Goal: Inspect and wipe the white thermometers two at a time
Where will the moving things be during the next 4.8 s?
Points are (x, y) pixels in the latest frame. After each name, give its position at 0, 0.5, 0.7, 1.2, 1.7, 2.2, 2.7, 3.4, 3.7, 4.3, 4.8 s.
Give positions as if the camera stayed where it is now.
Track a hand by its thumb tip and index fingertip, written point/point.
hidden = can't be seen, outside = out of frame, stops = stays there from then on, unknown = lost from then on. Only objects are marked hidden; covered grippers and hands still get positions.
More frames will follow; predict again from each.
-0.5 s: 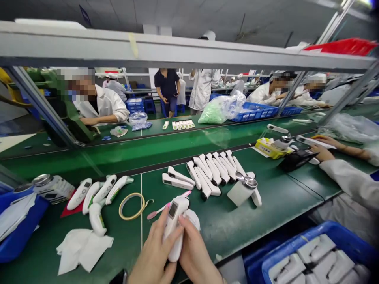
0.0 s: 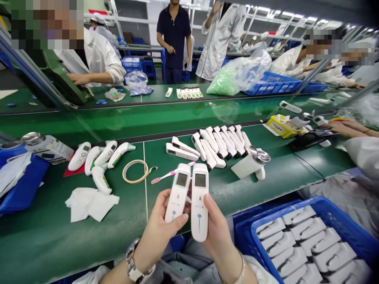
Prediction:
white infrared thermometer: (178, 194) (180, 213) (180, 219) (181, 223) (177, 218) (173, 213) (172, 213) (167, 209) (167, 207) (177, 210) (173, 215)
white infrared thermometer: (200, 201) (198, 217) (199, 219) (202, 221) (194, 217) (189, 212) (194, 212) (191, 210) (203, 207) (193, 213) (195, 212)
left hand: (187, 212)/(177, 191) (195, 239)/(184, 208) (177, 224)/(181, 206) (173, 217)/(183, 211) (175, 207)/(183, 199) (173, 202)/(182, 197) (169, 198)/(183, 197) (164, 196)/(177, 201) (162, 196)/(174, 196) (181, 210)/(184, 199) (189, 223)/(182, 202)
right hand: (204, 194)/(191, 187) (209, 204)/(187, 203) (213, 202)/(190, 202) (214, 204)/(195, 201) (203, 205)/(195, 187) (174, 248)/(199, 192) (188, 223)/(200, 192) (172, 237)/(203, 191) (213, 202)/(207, 184) (191, 216)/(191, 191) (196, 209)/(187, 198)

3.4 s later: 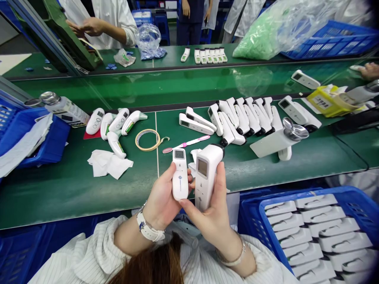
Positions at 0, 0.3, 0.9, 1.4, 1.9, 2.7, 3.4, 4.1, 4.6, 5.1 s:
white infrared thermometer: (180, 174) (179, 173) (190, 176) (186, 180) (174, 178) stops
white infrared thermometer: (205, 177) (218, 177) (208, 180) (209, 180) (183, 178) stops
crumpled white wiping tissue: (194, 162) (194, 162) (194, 162) (194, 162) (208, 153) (296, 129) (227, 146) (246, 146) (286, 151) (243, 154)
plastic pump bottle with metal flip lid: (274, 141) (274, 141) (274, 141) (274, 141) (274, 141) (274, 141) (233, 156) (232, 147) (256, 140) (245, 126)
left hand: (177, 163)/(191, 168) (175, 163)/(187, 164) (194, 176)/(198, 167) (202, 189)/(195, 170) (189, 181)/(182, 169) (186, 179)/(184, 168) (187, 176)/(185, 168) stops
right hand: (184, 198)/(220, 162) (230, 173)/(224, 157) (206, 183)/(207, 160) (211, 178)/(202, 166) (200, 162)/(197, 157) (296, 133)/(296, 131) (229, 146)/(227, 144) (232, 153)/(241, 141) (270, 149)/(284, 145) unknown

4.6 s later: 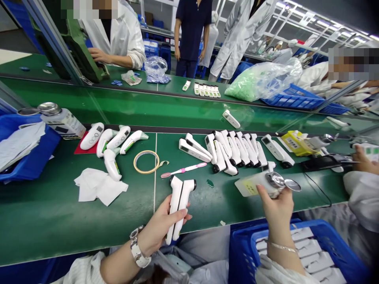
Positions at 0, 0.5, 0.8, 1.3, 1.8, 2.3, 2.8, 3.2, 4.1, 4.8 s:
white infrared thermometer: (174, 207) (174, 207) (174, 207) (174, 205) (175, 195) (174, 206) (176, 205) stops
white infrared thermometer: (183, 207) (183, 206) (183, 207) (183, 206) (184, 195) (182, 206) (184, 206) stops
crumpled white wiping tissue: (274, 188) (238, 187) (215, 187) (212, 185) (212, 185) (209, 186) (192, 189) (194, 182) (198, 192) (231, 191)
white infrared thermometer: (232, 118) (232, 118) (232, 118) (210, 111) (184, 114) (175, 146) stops
left hand: (187, 208)/(184, 196) (188, 207)/(184, 196) (188, 208)/(184, 196) (186, 207)/(184, 197) (183, 202)/(185, 195) (185, 205)/(185, 196) (192, 215)/(187, 202) (192, 216)/(187, 204) (193, 218)/(187, 207) (192, 217)/(189, 203)

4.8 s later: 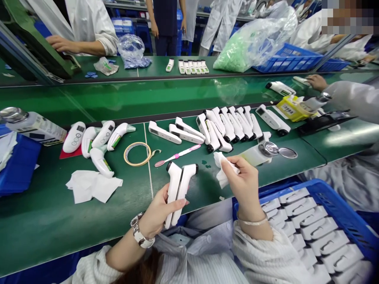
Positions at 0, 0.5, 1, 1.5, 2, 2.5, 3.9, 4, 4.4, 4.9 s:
crumpled white wiping tissue: (223, 168) (275, 151) (210, 173) (196, 173) (194, 174) (196, 171) (196, 174) (196, 174) (195, 179) (196, 176)
left hand: (188, 200)/(185, 187) (186, 198)/(185, 186) (182, 189)/(183, 186) stops
right hand: (224, 162)/(224, 165) (275, 151)/(273, 151) (208, 169)/(205, 168) (193, 170)/(190, 170) (192, 172)/(190, 173) (195, 170)/(192, 171) (191, 172)/(190, 174) (192, 172)/(190, 174) (196, 168)/(196, 170) (194, 172)/(191, 172)

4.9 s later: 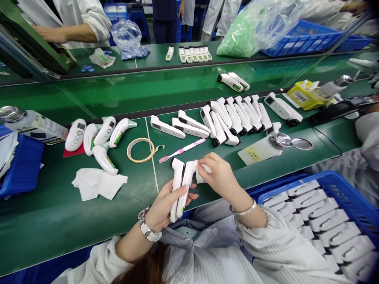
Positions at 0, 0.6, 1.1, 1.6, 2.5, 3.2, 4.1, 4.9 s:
crumpled white wiping tissue: (203, 171) (202, 170) (203, 171) (204, 170) (202, 172) (205, 168) (322, 145) (208, 175)
right hand: (200, 167)/(196, 166) (199, 166)/(197, 167) (199, 167)/(198, 168) (199, 167)/(198, 167) (199, 168)/(197, 169) (200, 167)/(197, 169) (320, 131)/(316, 133) (202, 170)/(199, 171)

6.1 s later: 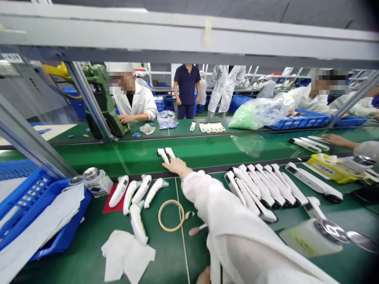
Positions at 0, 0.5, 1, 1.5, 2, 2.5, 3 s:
white infrared thermometer: (219, 283) outside outside outside outside outside outside
pair of white thermometers: (166, 156) (236, 157) (377, 233) outside stops
right hand: (166, 164)/(169, 161) (245, 158)/(250, 165) (375, 239)/outside outside outside/(291, 281) outside/(276, 273) outside

